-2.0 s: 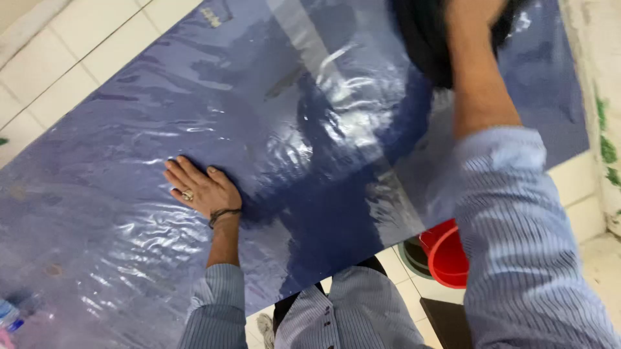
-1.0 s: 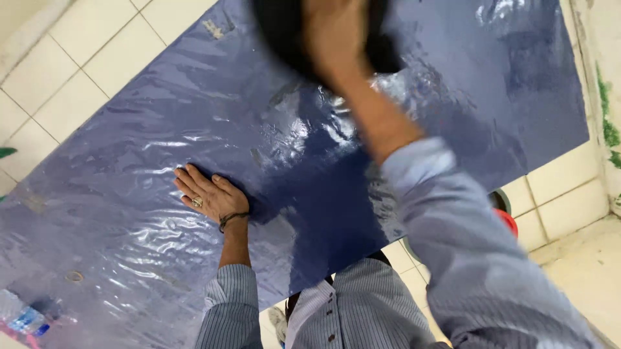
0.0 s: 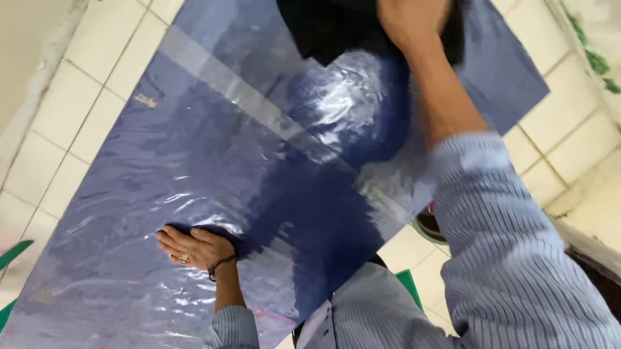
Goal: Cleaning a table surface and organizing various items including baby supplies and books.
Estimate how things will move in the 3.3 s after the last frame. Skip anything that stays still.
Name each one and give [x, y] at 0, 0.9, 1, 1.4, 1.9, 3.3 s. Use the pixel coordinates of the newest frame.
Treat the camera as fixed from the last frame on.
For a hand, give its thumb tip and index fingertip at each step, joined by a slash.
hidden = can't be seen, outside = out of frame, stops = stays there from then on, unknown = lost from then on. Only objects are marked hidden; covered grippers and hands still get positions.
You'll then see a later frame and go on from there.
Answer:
black cloth: [335, 92] [267, 108] [271, 105] [148, 201] [182, 295] [127, 338]
left hand: [191, 226]/[164, 225] [203, 225]/[171, 224] [204, 222]/[173, 218] [117, 343]/outside outside outside

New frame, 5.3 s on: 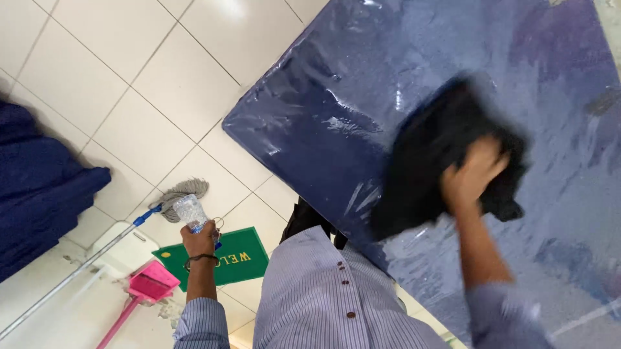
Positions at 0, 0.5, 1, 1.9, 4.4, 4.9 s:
black cloth: [448, 160] [309, 86] [435, 245] [481, 222] [609, 274] [551, 325]
clear plastic bottle with blue cap: [194, 217] [189, 206] [224, 187] [397, 205] [511, 239] [381, 199]
yellow rubber band: [217, 223] [222, 204] [228, 180] [366, 184] [454, 222] [394, 211]
left hand: [212, 221]/[197, 221] [203, 211]/[185, 204] [230, 188]/[205, 176] [379, 192]/[371, 174] [480, 233]/[478, 213] [370, 198]/[351, 185]
right hand: [451, 161]/[479, 139] [280, 102]/[278, 78] [427, 261]/[442, 246] [474, 224]/[486, 208] outside [535, 322]/[551, 318]

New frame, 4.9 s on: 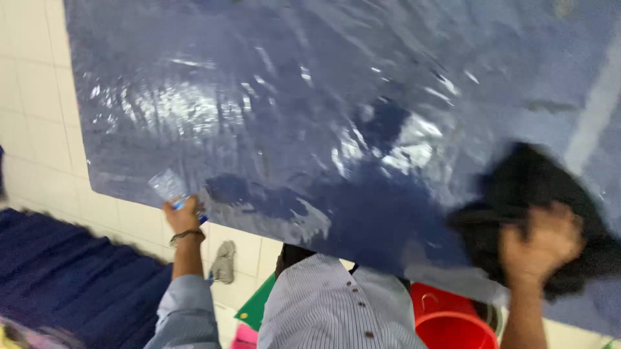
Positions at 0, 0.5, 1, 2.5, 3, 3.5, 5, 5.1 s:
black cloth: [534, 218] [384, 73] hidden [206, 149] [304, 127] [418, 102] outside outside
clear plastic bottle with blue cap: [175, 192] [161, 209] [156, 208] [193, 273] [182, 271] [142, 239] [288, 167] [293, 173]
yellow rubber band: [243, 193] [182, 213] [169, 212] hidden [199, 276] [161, 248] [300, 181] [306, 186]
left hand: [195, 194]/[182, 193] [176, 214]/[167, 212] [167, 218]/[159, 212] [202, 279]/[196, 278] [190, 275]/[188, 273] [156, 248]/[148, 240] [303, 176]/[278, 157] [308, 180]/[286, 164]
right hand: [507, 226]/[528, 208] [361, 67]/[380, 35] unknown

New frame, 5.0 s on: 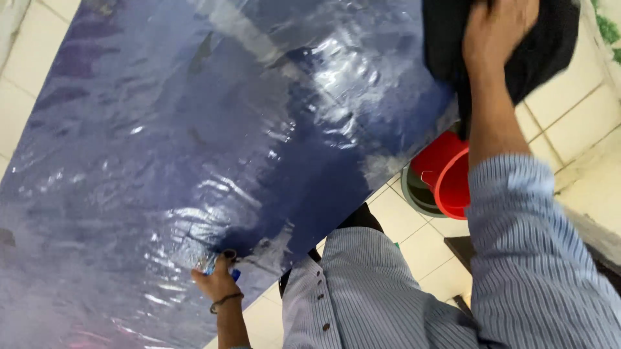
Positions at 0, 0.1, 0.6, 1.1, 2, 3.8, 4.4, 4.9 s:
black cloth: [500, 48] [484, 55] [202, 256] [209, 289] [155, 277] hidden outside outside
clear plastic bottle with blue cap: [209, 262] [214, 262] [210, 332] [277, 346] [333, 342] outside outside outside
yellow rubber band: [229, 255] [234, 255] [236, 327] [292, 336] hidden outside outside outside
left hand: [222, 255]/[199, 264] [225, 255]/[206, 262] [230, 334]/[218, 330] [285, 341]/[284, 348] [335, 342]/[341, 341] outside outside outside
right hand: outside [465, 55]/[481, 19] [193, 283]/[165, 272] [234, 304]/[214, 311] [143, 294]/[124, 287] unknown

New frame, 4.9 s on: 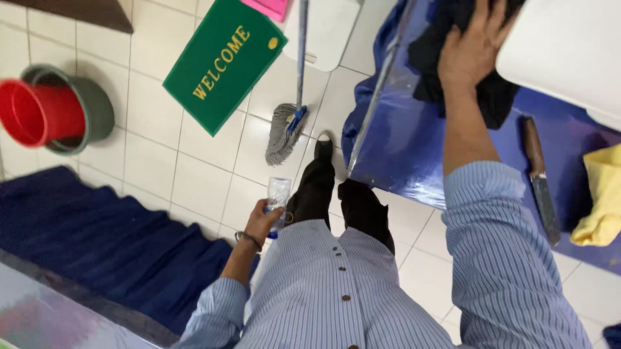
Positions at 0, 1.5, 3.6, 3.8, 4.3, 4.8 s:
black cloth: [464, 63] [386, 152] [216, 167] [207, 173] [304, 253] [418, 171]
clear plastic bottle with blue cap: [278, 201] [208, 223] hidden hidden hidden hidden
yellow rubber band: [288, 217] [223, 230] hidden hidden hidden hidden
left hand: [281, 209]/[274, 203] [210, 223]/[212, 226] [51, 149]/[42, 141] [134, 180]/[133, 169] [193, 196]/[194, 197] [296, 174]/[302, 163]
right hand: [454, 33]/outside [388, 150]/[392, 131] [218, 163]/[223, 160] [209, 174]/[220, 169] [310, 262]/[320, 250] [382, 183]/[418, 182]

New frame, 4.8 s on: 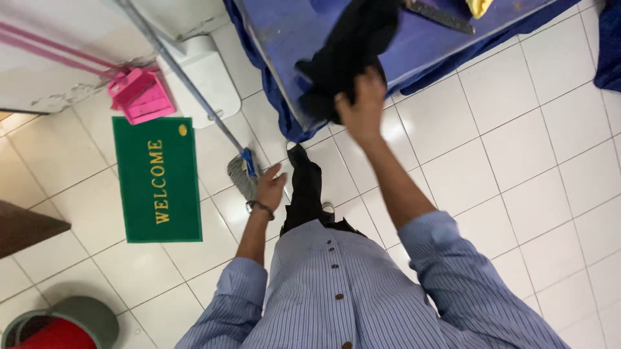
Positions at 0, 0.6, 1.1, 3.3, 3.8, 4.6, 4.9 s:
black cloth: [349, 58] outside [312, 26] [218, 184] [215, 208] [210, 245] [240, 244]
knife with wooden handle: [435, 15] outside outside outside hidden hidden hidden
left hand: [282, 173]/[278, 163] outside [400, 2]/outside outside outside [114, 323]/[122, 315] [159, 302]/[162, 294]
right hand: [338, 96]/[358, 65] [294, 28]/outside [314, 57]/[306, 35] [229, 185]/[218, 181] unknown

